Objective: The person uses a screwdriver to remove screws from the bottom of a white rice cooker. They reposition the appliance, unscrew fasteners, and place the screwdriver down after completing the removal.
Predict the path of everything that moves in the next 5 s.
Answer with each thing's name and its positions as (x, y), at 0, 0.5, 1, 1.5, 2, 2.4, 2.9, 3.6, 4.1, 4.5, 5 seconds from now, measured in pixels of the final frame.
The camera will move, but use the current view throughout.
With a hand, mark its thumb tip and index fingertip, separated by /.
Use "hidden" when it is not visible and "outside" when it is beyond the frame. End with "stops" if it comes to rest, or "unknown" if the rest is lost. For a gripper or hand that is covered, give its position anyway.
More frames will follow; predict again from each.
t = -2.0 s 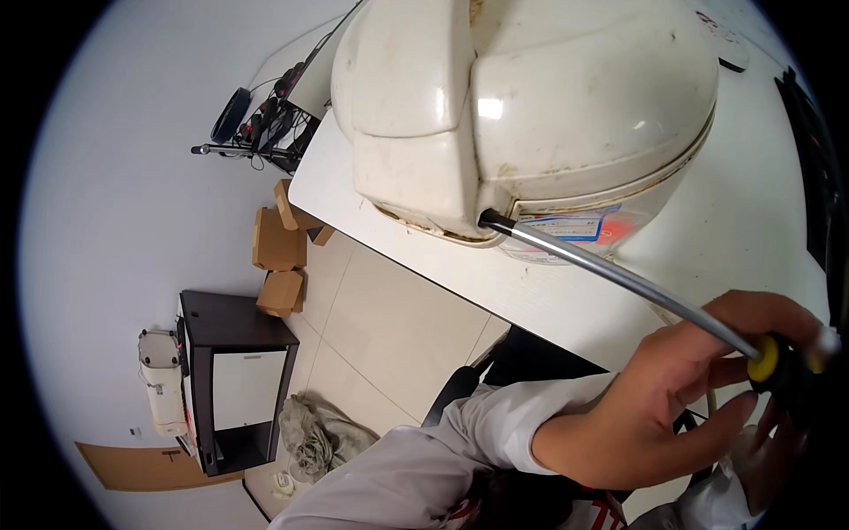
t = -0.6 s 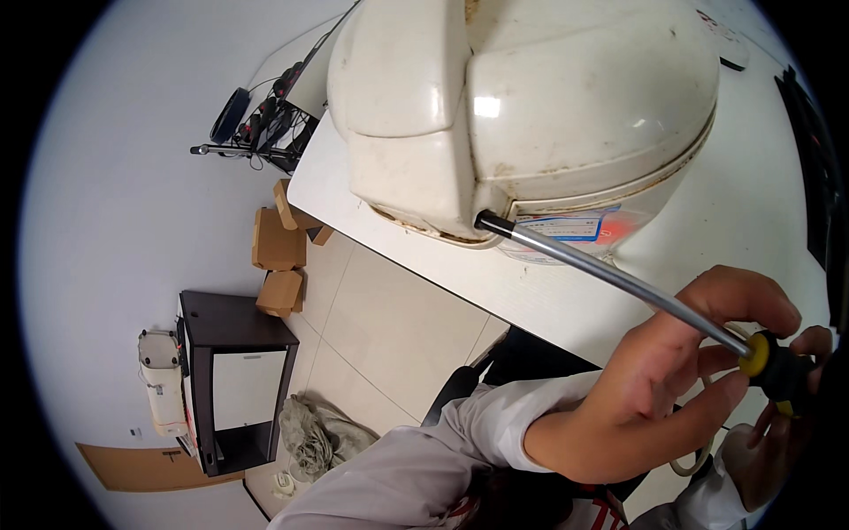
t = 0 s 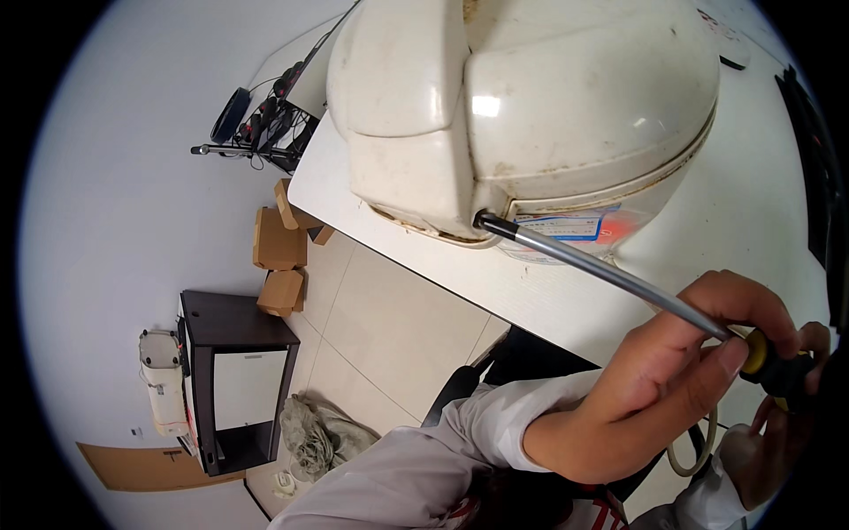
screwdriver with black and yellow handle: (670, 303) (671, 314) (673, 326) (681, 306) (665, 300) (661, 298) (654, 297) (651, 290) (651, 301) (655, 300) (686, 283)
left hand: (728, 359)/(779, 322) (724, 368)/(781, 330) (729, 423)/(773, 365) (728, 395)/(780, 329) (719, 367)/(772, 328) (713, 358)/(763, 327) (691, 313)/(760, 330) unknown

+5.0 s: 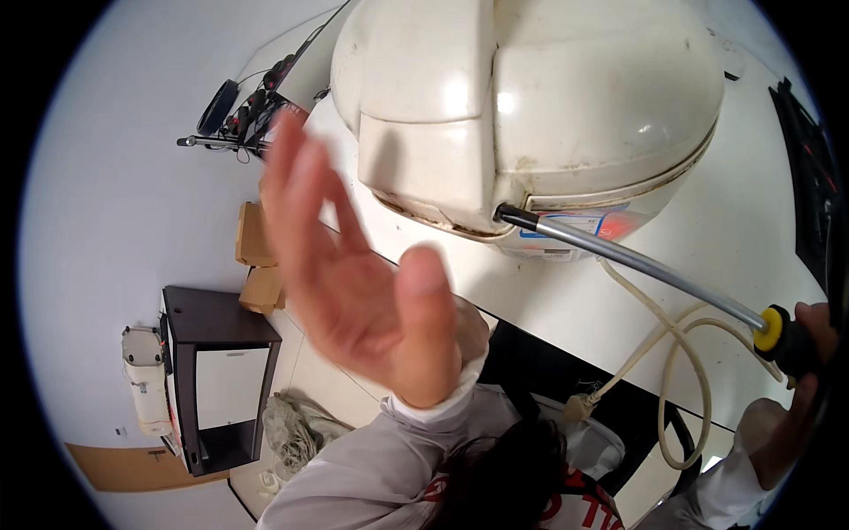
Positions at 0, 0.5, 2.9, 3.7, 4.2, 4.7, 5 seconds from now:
screwdriver with black and yellow handle: (677, 281) (659, 271) (664, 324) (642, 309) (638, 308) (631, 305) (631, 304)
left hand: (403, 253)/(287, 154) (445, 225)/(337, 117) (586, 381)/(598, 297) (613, 291)/(661, 273) (623, 292)/(660, 277) (623, 292)/(653, 277) (623, 284)/(653, 275)
right hand: (791, 388)/(797, 303) (748, 354)/(765, 283) (767, 447)/(795, 407) (728, 409)/(768, 373) (733, 395)/(763, 368) (726, 391)/(755, 366) (724, 389)/(754, 365)

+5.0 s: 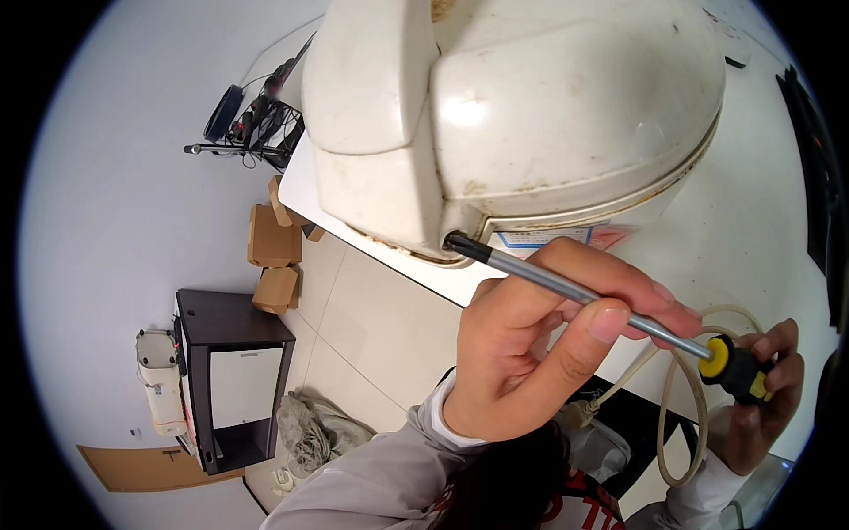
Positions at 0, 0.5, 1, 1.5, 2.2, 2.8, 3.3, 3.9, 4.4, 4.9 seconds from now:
screwdriver with black and yellow handle: (631, 319) (622, 333) (644, 351) (637, 345) (633, 351) (643, 343) (638, 333) (675, 361) (669, 317) (652, 311)
left hand: (615, 309)/(650, 297) (615, 318)/(651, 306) (649, 361)/(688, 343) (607, 339)/(666, 328) (601, 346)/(663, 334) (598, 333)/(670, 315) (607, 330)/(663, 311) (465, 396)/(426, 329) (479, 262)/(385, 121) (464, 255)/(353, 118)
right hand: (727, 408)/(760, 385) (724, 400)/(752, 372) (739, 437)/(769, 407) (724, 474)/(756, 447) (731, 477)/(765, 455) (748, 466)/(770, 443) (745, 460)/(772, 416) unknown

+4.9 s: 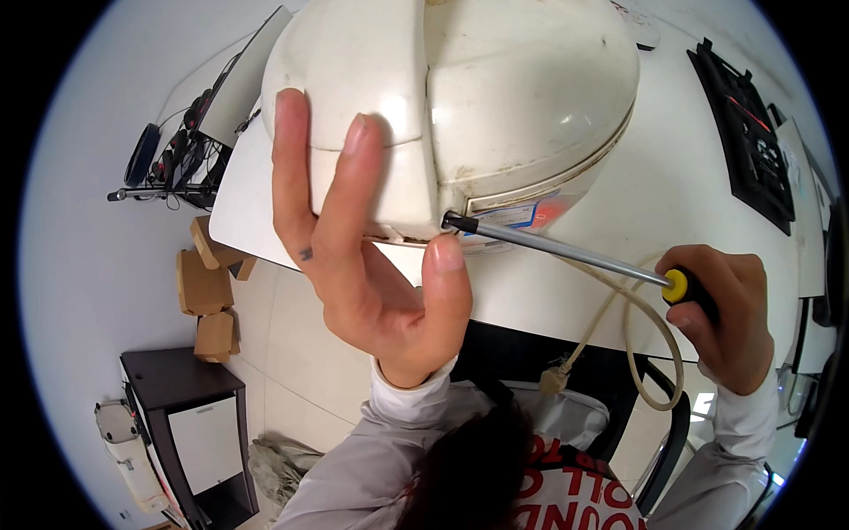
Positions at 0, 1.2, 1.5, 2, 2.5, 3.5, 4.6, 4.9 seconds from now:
screwdriver with black and yellow handle: (600, 262) (558, 261) (571, 267) (576, 275) (639, 291) (573, 277) (573, 280) (572, 292)
left hand: (443, 235)/(337, 119) (422, 229)/(305, 112) (424, 225)/(307, 116) (421, 221)/(310, 114) (432, 228)/(312, 113) (443, 228)/(299, 121) (435, 224)/(303, 127) (438, 222)/(303, 126)
right hand: (649, 334)/(674, 269) (618, 323)/(624, 267) (628, 329)/(632, 274) (635, 344)/(648, 279) (693, 379)/(719, 301) (648, 340)/(647, 277) (641, 341)/(641, 279) (638, 355)/(643, 287)

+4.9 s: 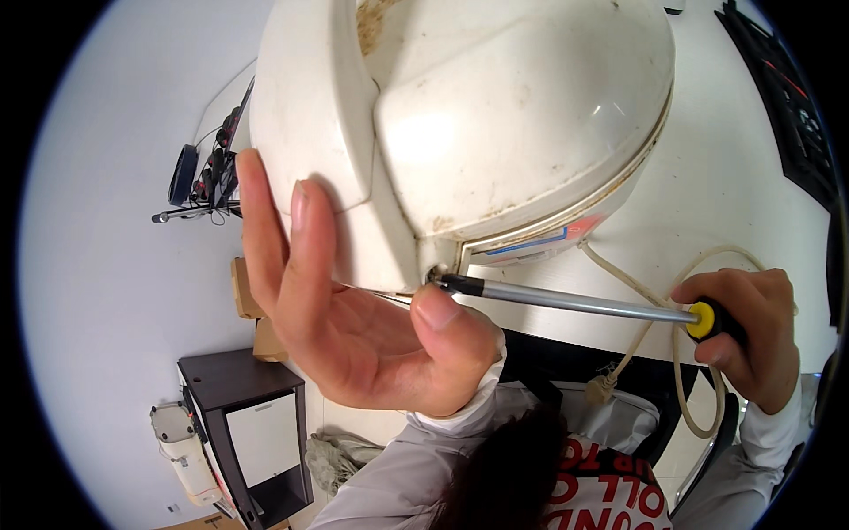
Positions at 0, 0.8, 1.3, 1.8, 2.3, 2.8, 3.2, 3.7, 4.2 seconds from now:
screwdriver with black and yellow handle: (613, 307) (630, 303) (619, 292) (615, 287) (608, 283) (609, 285) (677, 289) (786, 246) (771, 233)
left hand: (423, 277)/(266, 189) (415, 286)/(263, 192) (424, 279)/(276, 193) (417, 280)/(271, 192) (419, 281)/(262, 198) (416, 282)/(259, 203) (388, 278)/(255, 216) (353, 260)/(262, 208) (336, 262)/(263, 208)
right hand: (677, 387)/(692, 299) (698, 393)/(728, 289) (693, 375)/(708, 276) (691, 356)/(695, 263) (691, 349)/(683, 257) (693, 346)/(683, 266) (724, 331)/(729, 287) (791, 307)/(803, 286) (783, 272)/(790, 251)

